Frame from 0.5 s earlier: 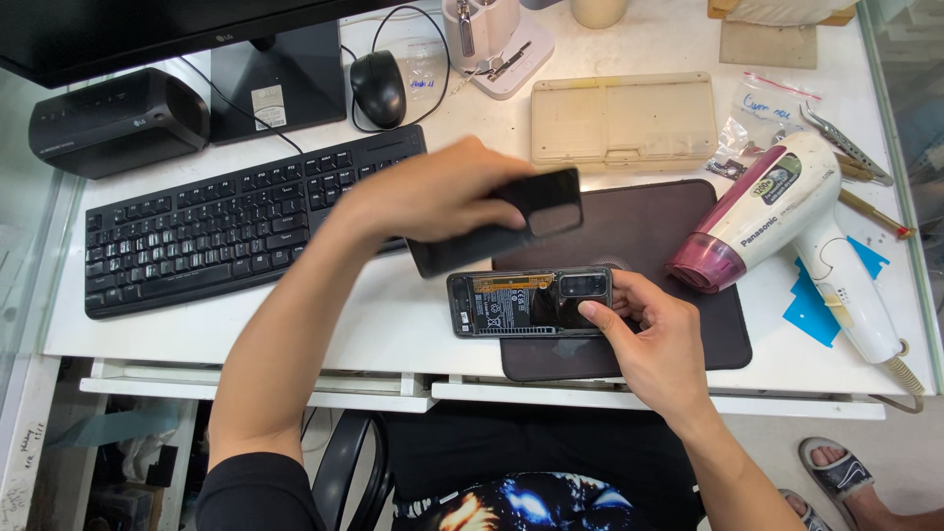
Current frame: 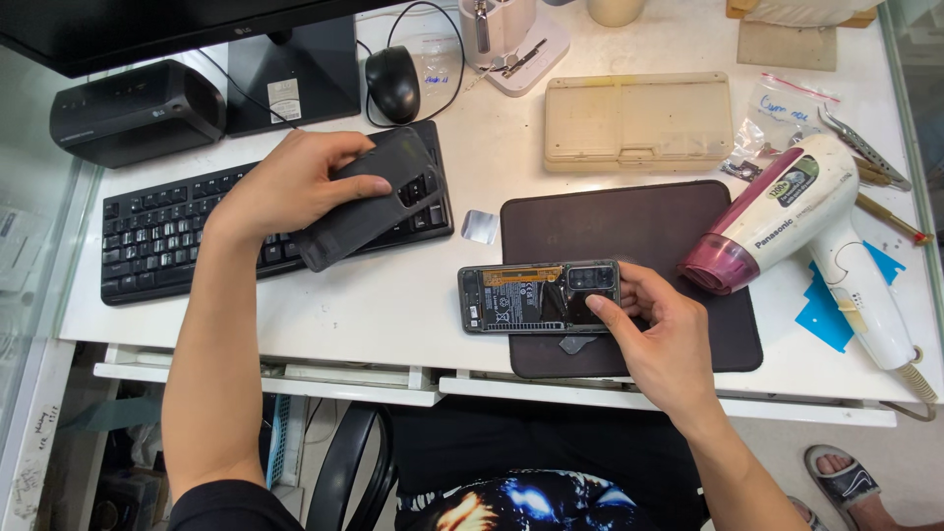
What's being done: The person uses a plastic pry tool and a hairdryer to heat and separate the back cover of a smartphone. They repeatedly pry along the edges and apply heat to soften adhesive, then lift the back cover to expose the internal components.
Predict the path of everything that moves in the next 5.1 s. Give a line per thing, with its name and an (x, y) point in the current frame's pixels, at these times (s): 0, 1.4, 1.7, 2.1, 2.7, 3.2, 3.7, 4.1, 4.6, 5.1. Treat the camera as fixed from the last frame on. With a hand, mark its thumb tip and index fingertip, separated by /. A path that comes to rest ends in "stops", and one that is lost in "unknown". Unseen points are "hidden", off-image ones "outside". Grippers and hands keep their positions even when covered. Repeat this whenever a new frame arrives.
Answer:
dark phone back cover: (369, 202) (430, 228) (408, 202) (435, 269) (501, 432) (503, 417) (571, 361) (552, 359) (607, 364) (639, 335)
opened smartphone: (538, 296) (564, 256) stops
white and pink hairdryer: (799, 214) (789, 208) (870, 350) (749, 453) hidden hidden hidden hidden hidden hidden
flat dark pry tool: (577, 342) (577, 342) (577, 342) (577, 342) (577, 342) (577, 342) (577, 342) (577, 342) (857, 302) (816, 305)
left hand: (388, 189)/(371, 176) (430, 184)/(431, 178) (406, 159)/(404, 154) (411, 212)/(417, 209) (499, 378)/(500, 361) (515, 365)/(515, 349) (587, 354)/(586, 325) (573, 317)/(577, 306) (629, 318)/(616, 306) (659, 296)/(654, 274)
right hand: (593, 299)/(603, 264) (814, 281)/(858, 253) (882, 411)/(893, 393) (811, 483)/(818, 426) (623, 261)/(642, 250) (648, 300)/(667, 288) (679, 344)/(694, 327) (729, 439)/(704, 393) (728, 372)/(772, 289) outside

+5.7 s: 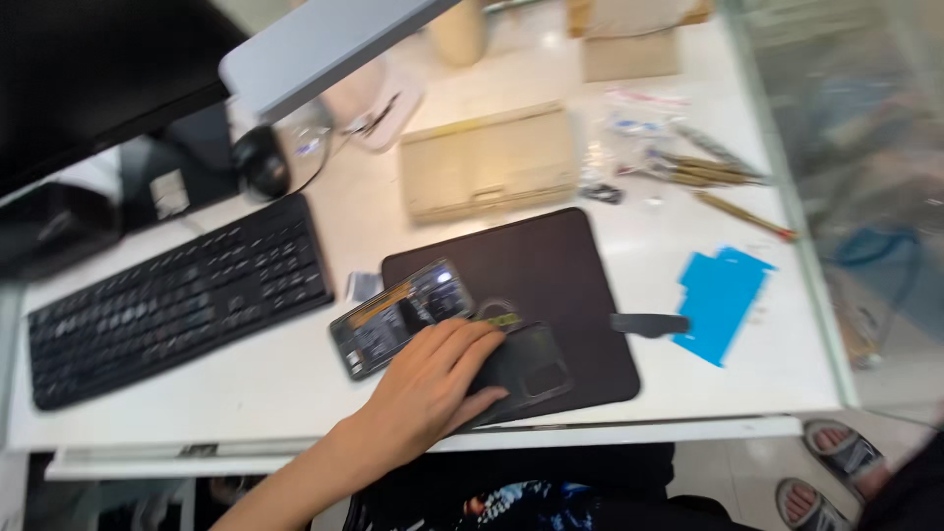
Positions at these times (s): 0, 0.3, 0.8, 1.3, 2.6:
left hand: (500, 399)/(498, 338) (501, 431)/(480, 343) (497, 428)/(463, 347) (523, 449)/(454, 357) (518, 450)/(472, 382)
right hand: (820, 120)/(830, 104) (779, 246)/(792, 226) (828, 425)/(845, 407) (780, 466)/(794, 430) (635, 412)/(630, 350)

